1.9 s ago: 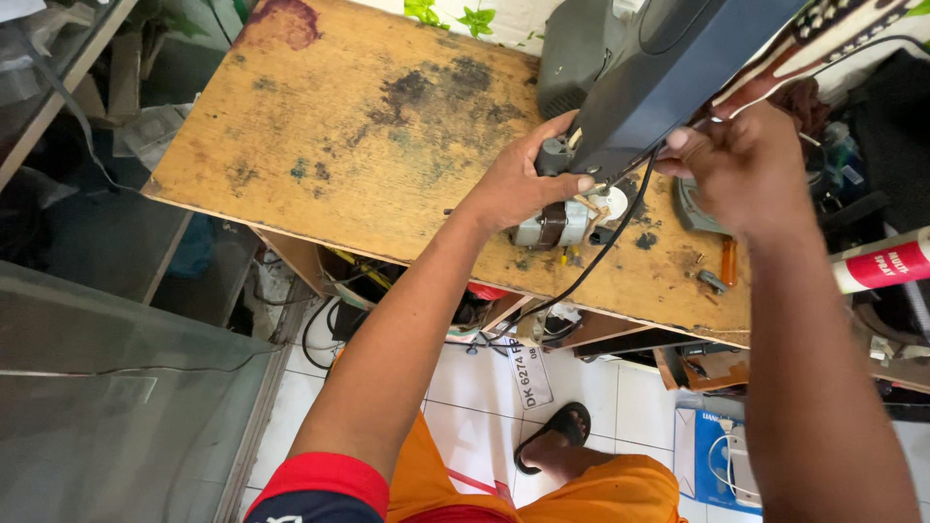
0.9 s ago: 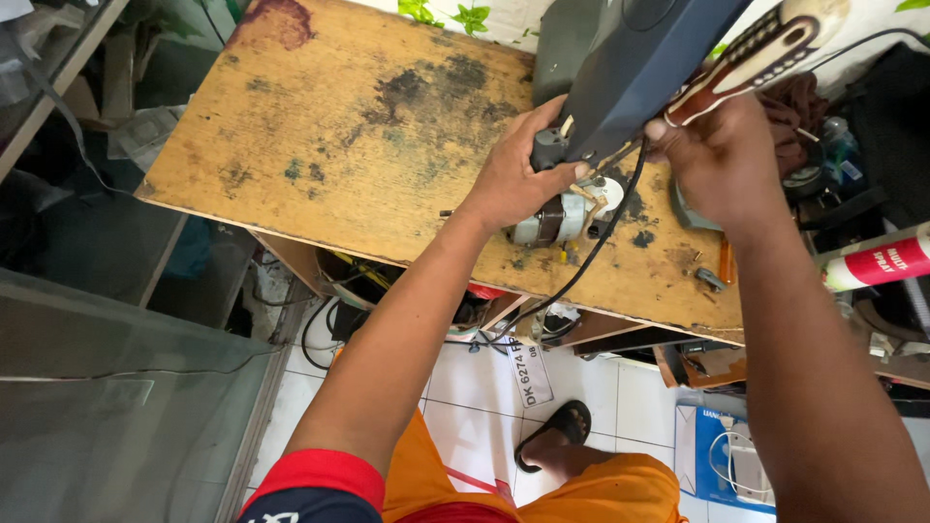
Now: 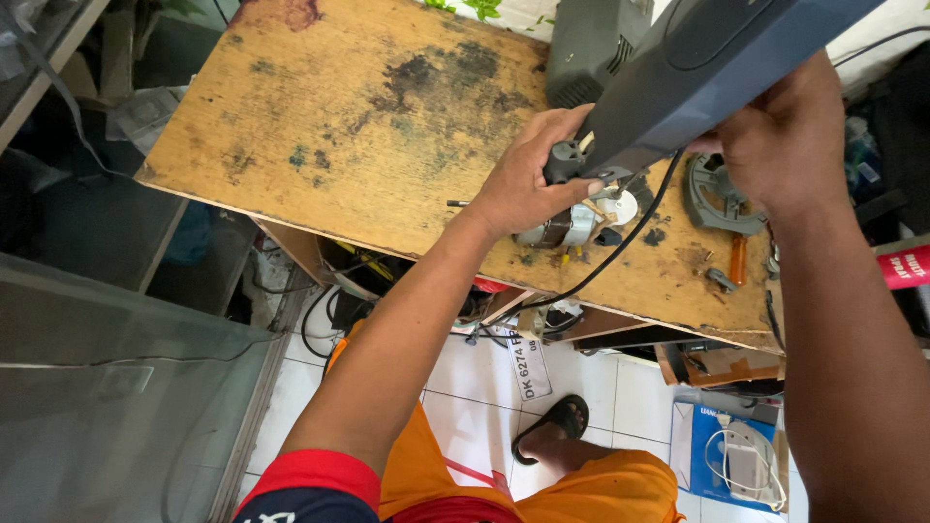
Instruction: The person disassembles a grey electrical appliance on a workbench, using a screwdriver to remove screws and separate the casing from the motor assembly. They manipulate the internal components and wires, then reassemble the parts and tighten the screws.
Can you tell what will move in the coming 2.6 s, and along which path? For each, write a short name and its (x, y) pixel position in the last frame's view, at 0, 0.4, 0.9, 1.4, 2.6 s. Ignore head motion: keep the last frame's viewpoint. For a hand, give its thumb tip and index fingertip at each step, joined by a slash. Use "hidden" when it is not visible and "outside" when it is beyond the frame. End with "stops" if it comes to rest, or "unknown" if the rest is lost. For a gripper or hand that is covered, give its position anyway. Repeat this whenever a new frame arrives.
screwdriver with brown and cream handle: hidden hidden (786, 93) (780, 109) (755, 109)
left hand: (599, 188)/(592, 112) (599, 190)/(592, 114) (599, 191)/(589, 112) (602, 186)/(590, 110) (617, 204)/(589, 99)
right hand: (698, 104)/(695, 57) (693, 109)/(682, 71) (702, 139)/(692, 131) (701, 151)/(694, 158) (641, 188)/(639, 190)

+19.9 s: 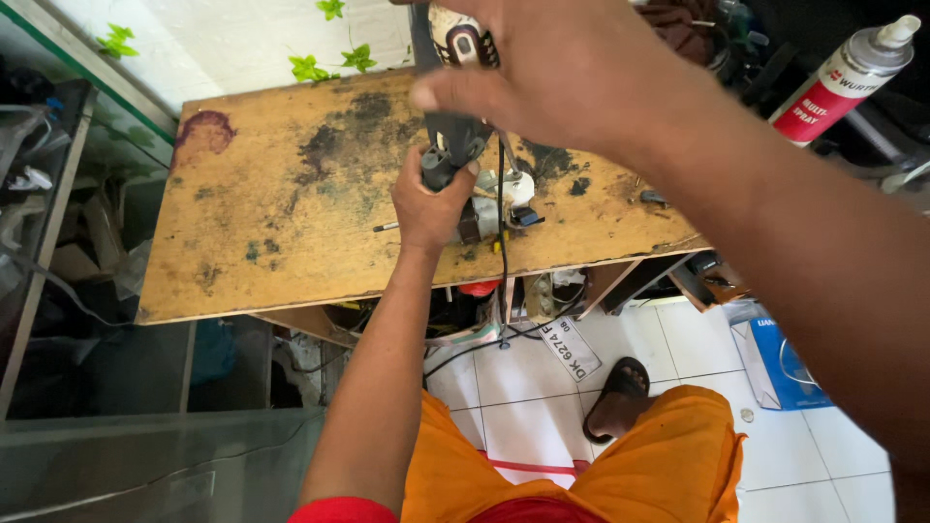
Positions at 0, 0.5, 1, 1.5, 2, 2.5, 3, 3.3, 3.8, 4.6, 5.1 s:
grey appliance housing with motor and cord: (453, 123) (454, 124) (448, 112) (451, 94) (462, 78) (454, 75) (471, 76) (474, 81) (473, 80) (468, 82) (469, 87)
screwdriver with brown and cream handle: (468, 51) (473, 46) (477, 42) (511, 42) (596, 89) (545, 87) (527, 119) (530, 126) (613, 44) (579, 66) (577, 80)

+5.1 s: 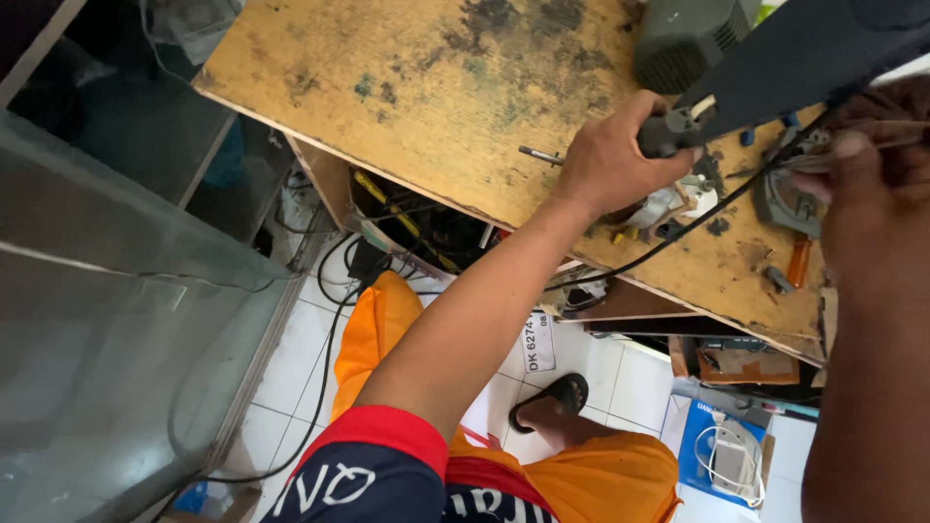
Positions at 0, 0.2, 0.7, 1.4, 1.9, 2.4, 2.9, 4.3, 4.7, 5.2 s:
grey appliance housing with motor and cord: (770, 70) (763, 71) (763, 69) (765, 69) (766, 67) (775, 67) (768, 66) (776, 61) (778, 57) (743, 61)
screwdriver with brown and cream handle: (894, 139) (895, 139) (891, 126) (906, 120) (894, 100) (926, 98) (893, 79) (820, 132) (767, 135) (785, 114)
left hand: (695, 168)/(676, 125) (693, 167)/(673, 127) (694, 166)/(675, 125) (701, 164)/(681, 120) (696, 162)/(677, 128) (696, 162)/(673, 134) (698, 161)/(675, 131) (699, 165)/(666, 135) (700, 164)/(669, 133) (681, 156)/(657, 123)
right hand: (845, 145)/(837, 133) (820, 149)/(809, 156) (801, 151)/(793, 151) (811, 145)/(796, 150) (769, 140)/(788, 171) (789, 153)/(789, 144) (784, 152)/(777, 174) (749, 209)/(754, 190) (705, 188)/(714, 186) (722, 172)/(724, 162)

